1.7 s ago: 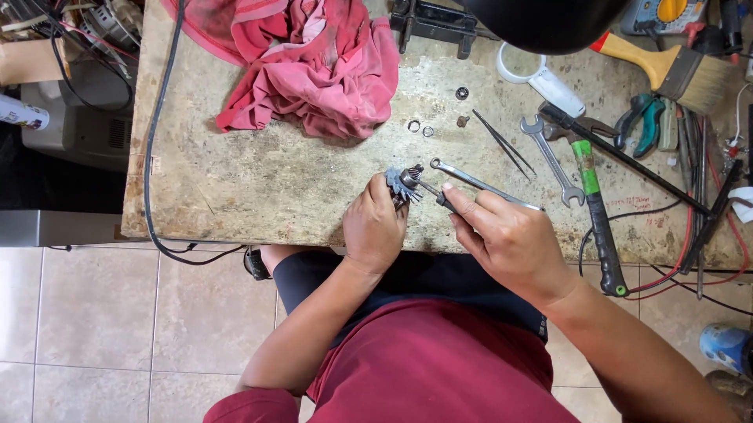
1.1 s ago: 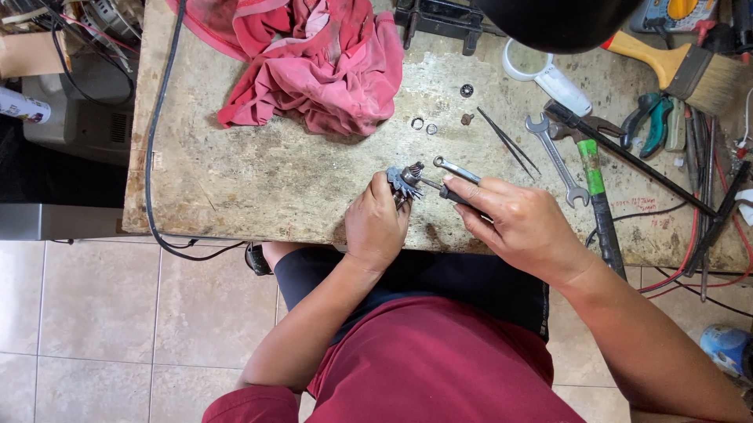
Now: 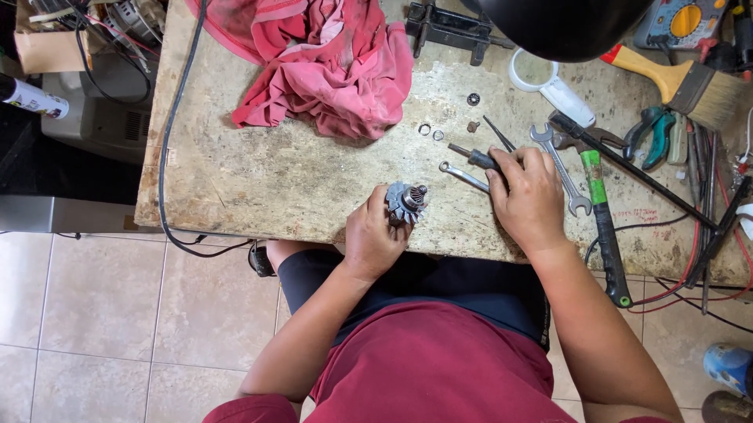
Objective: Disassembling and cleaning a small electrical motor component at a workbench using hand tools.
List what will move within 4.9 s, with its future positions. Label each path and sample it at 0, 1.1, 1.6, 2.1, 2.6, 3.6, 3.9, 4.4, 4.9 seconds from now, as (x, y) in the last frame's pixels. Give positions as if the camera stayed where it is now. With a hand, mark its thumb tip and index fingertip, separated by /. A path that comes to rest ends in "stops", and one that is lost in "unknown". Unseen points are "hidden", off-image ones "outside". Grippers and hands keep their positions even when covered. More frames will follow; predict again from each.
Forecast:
motor armature with gray fan: (401, 203) (389, 187) (390, 189) (408, 191) (410, 194) (410, 192) (408, 197) (410, 193) (407, 189)
dark-handled screwdriver tool: (482, 160) (465, 161) stops
left hand: (410, 218)/(394, 194) (410, 193)/(385, 187) (416, 197)/(388, 189) (428, 188)/(407, 178) (430, 191)/(415, 179) (425, 202)/(418, 177) (425, 206)/(418, 185) (426, 200)/(418, 180) (424, 200)/(415, 176)
right hand: (491, 172)/(493, 153) (466, 188)/(473, 178) (468, 189)/(472, 178) (469, 188)/(472, 177) (469, 186)/(471, 177) (411, 205)/(413, 177) (412, 210)/(407, 183) (414, 205)/(404, 174) (403, 201)/(408, 172)

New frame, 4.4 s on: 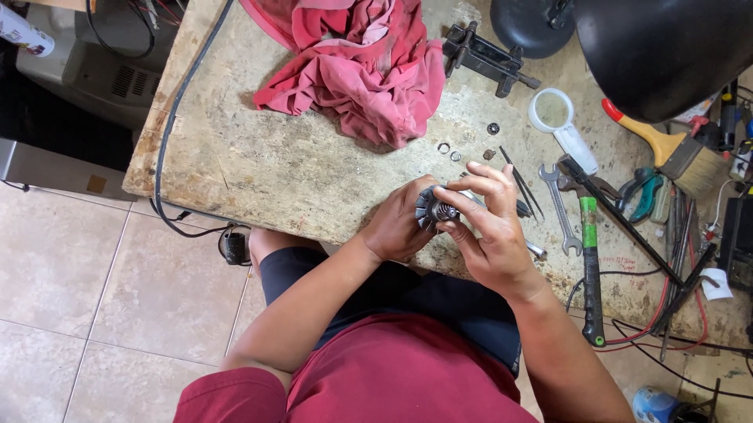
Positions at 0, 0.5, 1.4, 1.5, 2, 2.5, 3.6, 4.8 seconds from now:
motor armature with gray fan: (432, 208) (431, 204) (448, 199) (450, 193) (469, 192) (473, 189) (480, 215) (477, 243)
left hand: (442, 218)/(439, 197) (441, 216)/(438, 193) (425, 220)/(448, 171) (421, 213)/(444, 174) (447, 199)/(455, 177) (453, 200)/(457, 171) (460, 230)/(467, 199) (457, 243)/(468, 230)
right hand: (438, 221)/(437, 190) (430, 215)/(440, 189) (452, 208)/(462, 183) (455, 202)/(466, 177) (481, 194)/(487, 179) (486, 189)/(484, 170) (500, 213)/(485, 201) (493, 261)/(497, 234)

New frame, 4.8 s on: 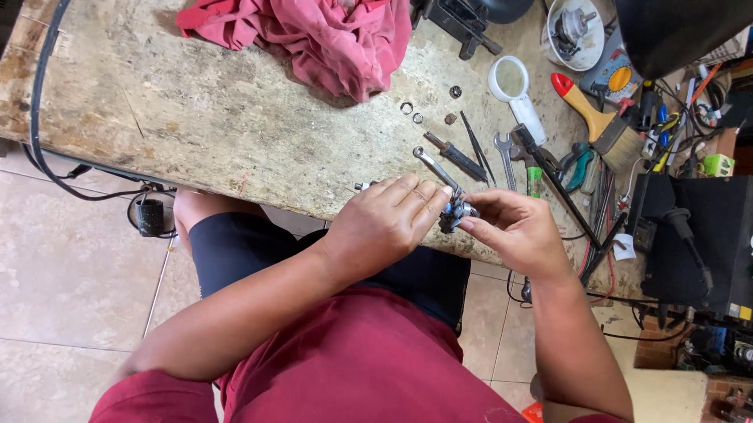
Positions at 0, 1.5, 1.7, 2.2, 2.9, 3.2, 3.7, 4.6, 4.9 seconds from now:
motor armature with gray fan: (448, 208) (427, 237) (429, 239) (430, 239) (432, 235) (438, 226) (435, 245) (433, 214) (436, 213)
left hand: (431, 207)/(444, 193) (428, 244)/(420, 229) (427, 253)/(425, 229) (428, 257)/(426, 227) (420, 249)/(432, 218) (423, 220)/(435, 210) (425, 244)/(442, 243) (435, 230)/(431, 203) (426, 224)/(443, 222)
right hand: (460, 227)/(464, 200) (448, 255)/(457, 236) (449, 259)/(459, 237) (447, 256)/(459, 235) (451, 252)/(460, 234) (451, 237)/(456, 230) (461, 257)/(460, 232) (452, 227)/(461, 201) (457, 217)/(455, 206)

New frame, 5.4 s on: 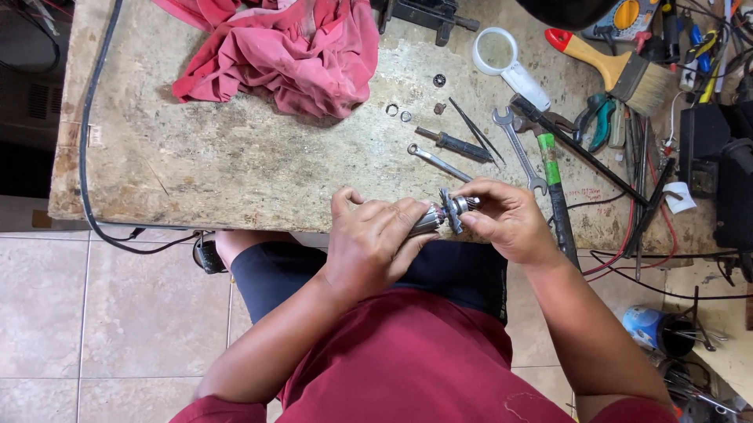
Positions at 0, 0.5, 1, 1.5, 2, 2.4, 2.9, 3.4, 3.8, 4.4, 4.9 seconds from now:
motor armature with gray fan: (438, 216) (437, 232) (442, 233) (437, 230) (422, 214) (413, 212) (412, 207) (402, 199) (380, 200) (304, 185) (316, 170)
crumpled pink rag: (282, 51) (282, 51) (282, 51) (282, 51) (282, 51) (282, 51) (282, 51) (282, 51) (282, 51) (261, 8) (271, 27)
left hand: (432, 231)/(430, 201) (430, 238)/(436, 233) (434, 232)/(442, 236) (445, 248)/(433, 221) (425, 234)/(421, 198) (412, 235)/(408, 198) (406, 223)/(405, 192) (399, 216)/(395, 183) (394, 203)/(386, 195) (316, 201)/(308, 180) (324, 188)/(309, 160)
right hand: (459, 216)/(460, 193) (460, 243)/(457, 213) (464, 236)/(461, 212) (465, 229)/(462, 212) (447, 221)/(449, 194) (435, 221)/(439, 195) (431, 213)/(438, 191) (412, 209)/(419, 185) (410, 227)/(416, 173) (301, 97)/(293, 87) (448, 178)/(453, 160)

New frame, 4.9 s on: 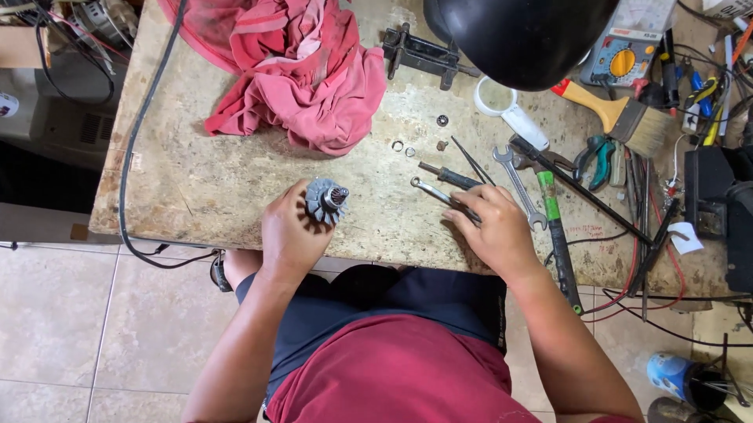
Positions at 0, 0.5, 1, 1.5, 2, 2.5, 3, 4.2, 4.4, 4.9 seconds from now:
motor armature with gray fan: (325, 201) (334, 185) (361, 207) (373, 219) (376, 206) (385, 204) (385, 207) (377, 199) (373, 199) (368, 196)
silver ring wrench: (453, 203) (435, 193) (404, 213) (417, 222) (416, 210) (421, 205) (415, 219) (403, 199) (397, 196) (386, 184)
left hand: (332, 218)/(319, 192) (339, 202)/(331, 180) (368, 225)/(355, 224) (377, 238)/(360, 235) (392, 220)/(375, 224) (396, 215)/(381, 217) (389, 213)/(378, 221) (387, 201)/(377, 213) (379, 212)/(373, 213) (380, 216)/(373, 216)
right hand: (448, 213)/(453, 197) (455, 203)/(447, 192) (426, 216)/(411, 201) (434, 218)/(417, 206) (430, 206)/(416, 192) (428, 200)/(415, 189) (428, 208)/(418, 200) (422, 194)/(414, 192) (410, 191)/(403, 185) (398, 182)/(406, 191)

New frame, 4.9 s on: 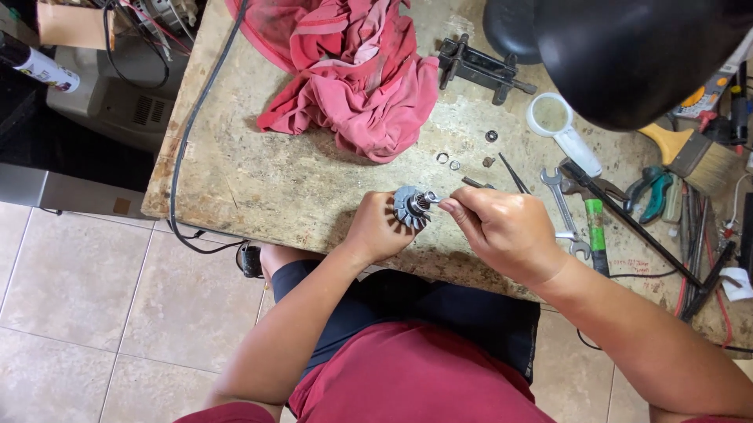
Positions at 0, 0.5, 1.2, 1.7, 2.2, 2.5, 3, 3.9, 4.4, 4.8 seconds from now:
motor armature with gray fan: (411, 206) (415, 206) (424, 182) (405, 164) (415, 176) (415, 194) (418, 198) (419, 199) (418, 190) (404, 198)
silver ring wrench: (441, 202) (455, 197) (558, 195) (540, 188) stops
orange spray can with red nozzle: hidden outside outside outside (653, 143) (485, 225) (482, 214) (501, 239) (558, 152) (547, 116)
left hand: (420, 227)/(413, 226) (420, 215)/(413, 213) (447, 200)/(425, 198) (418, 181)/(401, 167) (419, 196)/(411, 175) (414, 212)/(410, 183) (415, 217)/(414, 188) (413, 216)/(423, 183) (395, 208)/(412, 175) (398, 205)/(402, 179)
right hand: (448, 198)/(453, 207) (458, 196)/(453, 194) (538, 154)/(538, 144) outside (673, 85)/(738, 30) (462, 233)/(474, 198) (461, 220)/(472, 183) (473, 234)/(488, 191) (555, 142)/(632, 89) (531, 135)/(583, 90)

